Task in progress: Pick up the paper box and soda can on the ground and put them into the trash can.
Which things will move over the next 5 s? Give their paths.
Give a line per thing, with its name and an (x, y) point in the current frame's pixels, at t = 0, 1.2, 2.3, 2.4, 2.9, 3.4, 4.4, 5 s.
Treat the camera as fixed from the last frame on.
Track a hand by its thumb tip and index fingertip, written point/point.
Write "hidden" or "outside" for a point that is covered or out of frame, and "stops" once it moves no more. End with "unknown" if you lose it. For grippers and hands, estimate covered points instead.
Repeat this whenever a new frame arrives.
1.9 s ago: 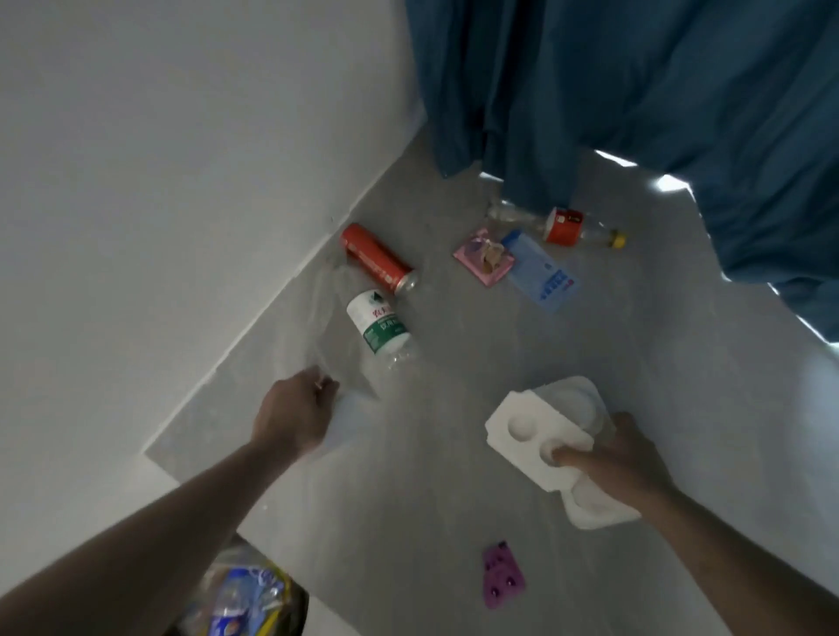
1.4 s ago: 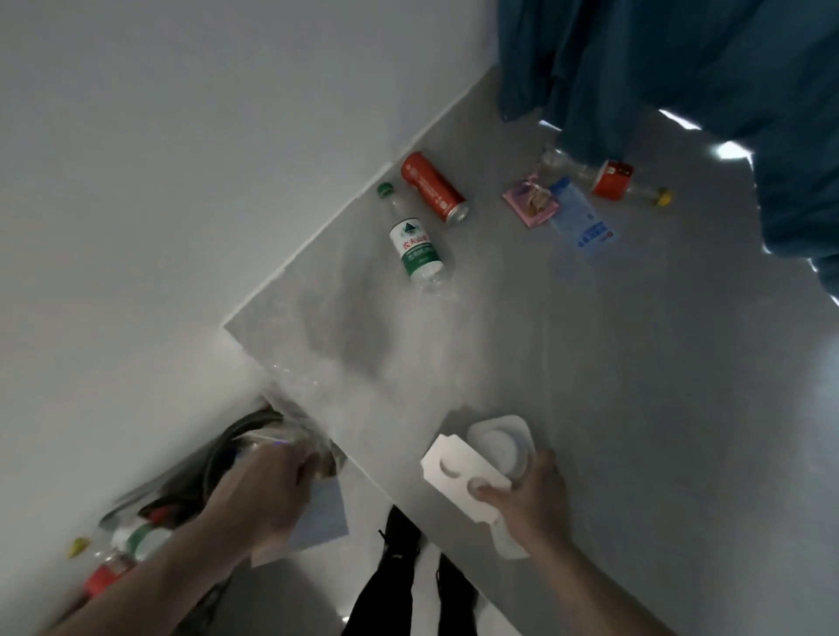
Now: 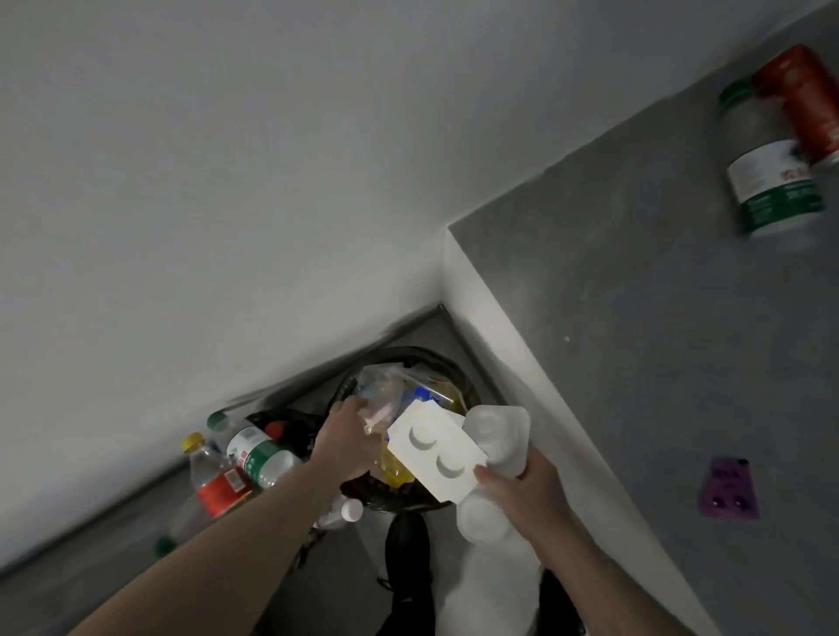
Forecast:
white paper and plastic trays: (461, 456) (409, 420) stops
clear plastic bag with white sheet: (383, 393) (380, 444) hidden hidden hidden hidden hidden hidden
red soda can: (805, 102) (805, 102) (805, 102) (805, 102) (805, 102) (805, 102) outside outside
small purple wrapper: (729, 489) (729, 489) (729, 489) (729, 489) (729, 489) (773, 434) outside hidden
left hand: (376, 435)/(366, 402) (475, 510)/(493, 499) (313, 491)/(333, 456) (322, 469)/(344, 437) (623, 312)/(643, 273) (834, 185)/(822, 155) outside outside
right hand: (476, 476)/(491, 451) (529, 531)/(539, 525) (434, 477)/(440, 427) (448, 480)/(447, 428) (748, 514)/(775, 454) outside outside outside

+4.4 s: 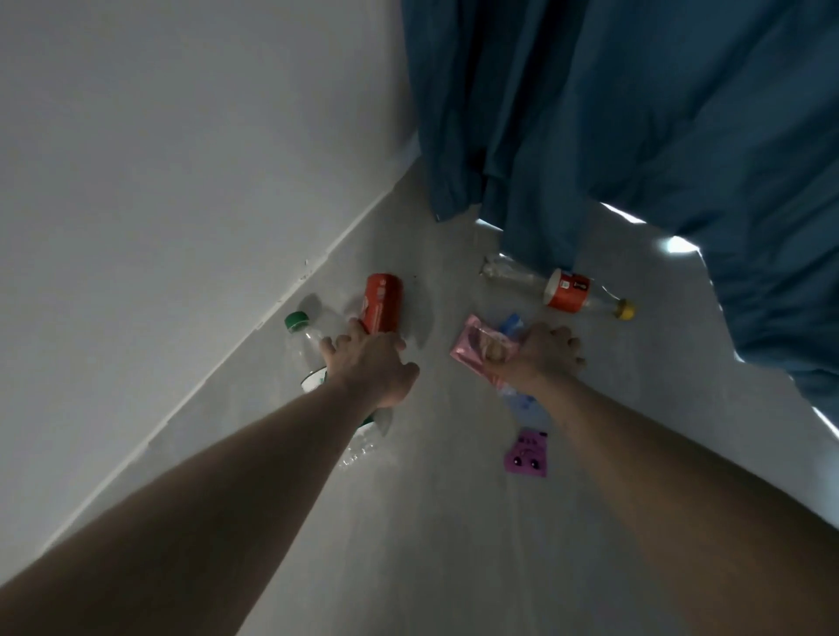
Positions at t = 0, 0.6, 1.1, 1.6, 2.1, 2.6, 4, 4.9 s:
red soda can: (381, 308) (384, 403) outside outside outside outside outside outside
pink and blue wrappers: (498, 357) (535, 507) (443, 617) outside outside outside outside outside
left hand: (417, 369)/(406, 351) (384, 478)/(408, 452) outside outside outside outside outside outside
right hand: (485, 365)/(532, 339) (516, 496)/(536, 461) (410, 618)/(446, 609) outside outside outside outside outside

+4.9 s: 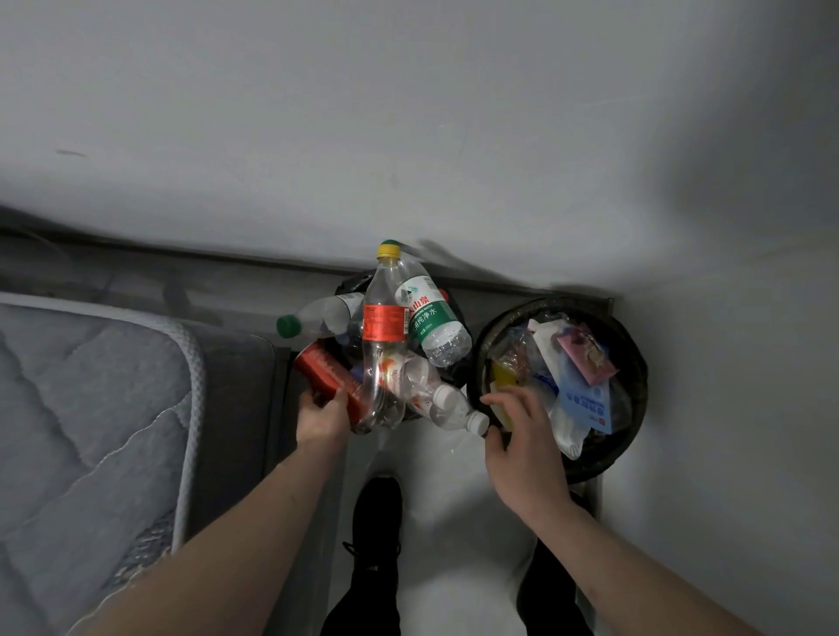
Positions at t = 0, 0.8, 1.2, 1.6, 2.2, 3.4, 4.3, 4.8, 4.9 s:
green-capped water bottle: outside outside outside outside outside outside (640, 597) (586, 488) (573, 459)
left hand: (344, 386)/(323, 384) (327, 377)/(303, 384) (313, 397)/(291, 375) (792, 430)/(797, 390) outside outside outside (705, 598)/(636, 500) (688, 559)/(627, 457)
right hand: (494, 428)/(482, 401) (428, 417)/(422, 391) (490, 462)/(490, 424) outside outside outside outside outside outside

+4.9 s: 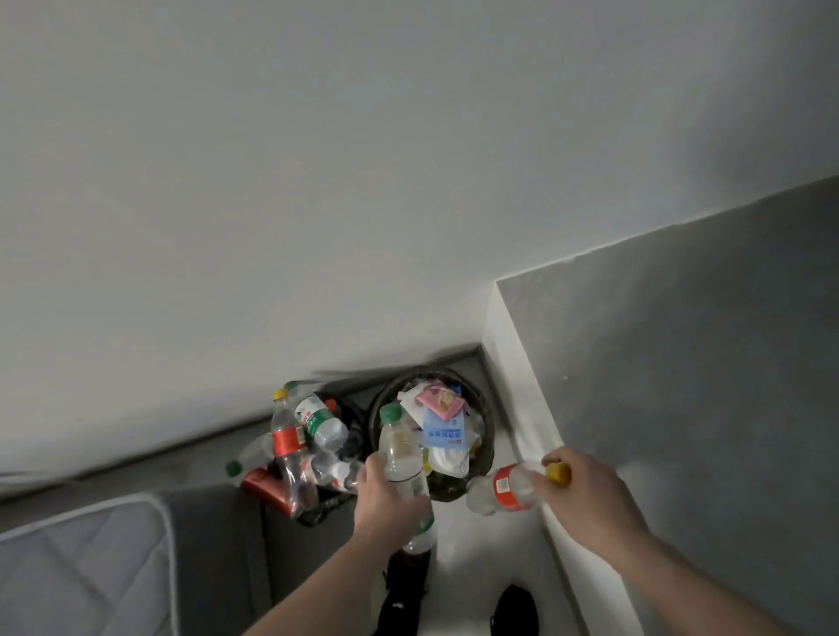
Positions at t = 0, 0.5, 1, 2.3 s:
green-capped water bottle: (405, 475) (410, 423) (377, 415) (349, 420)
yellow-capped bottle with red label: (514, 486) (470, 440) (414, 423) (382, 414)
left hand: (427, 501)/(393, 459) (426, 449)/(396, 423) (398, 436)/(372, 420) (373, 442)/(348, 421)
right hand: (535, 474)/(545, 473) (459, 405)/(475, 413) (405, 379)/(428, 390) (375, 431)/(390, 414)

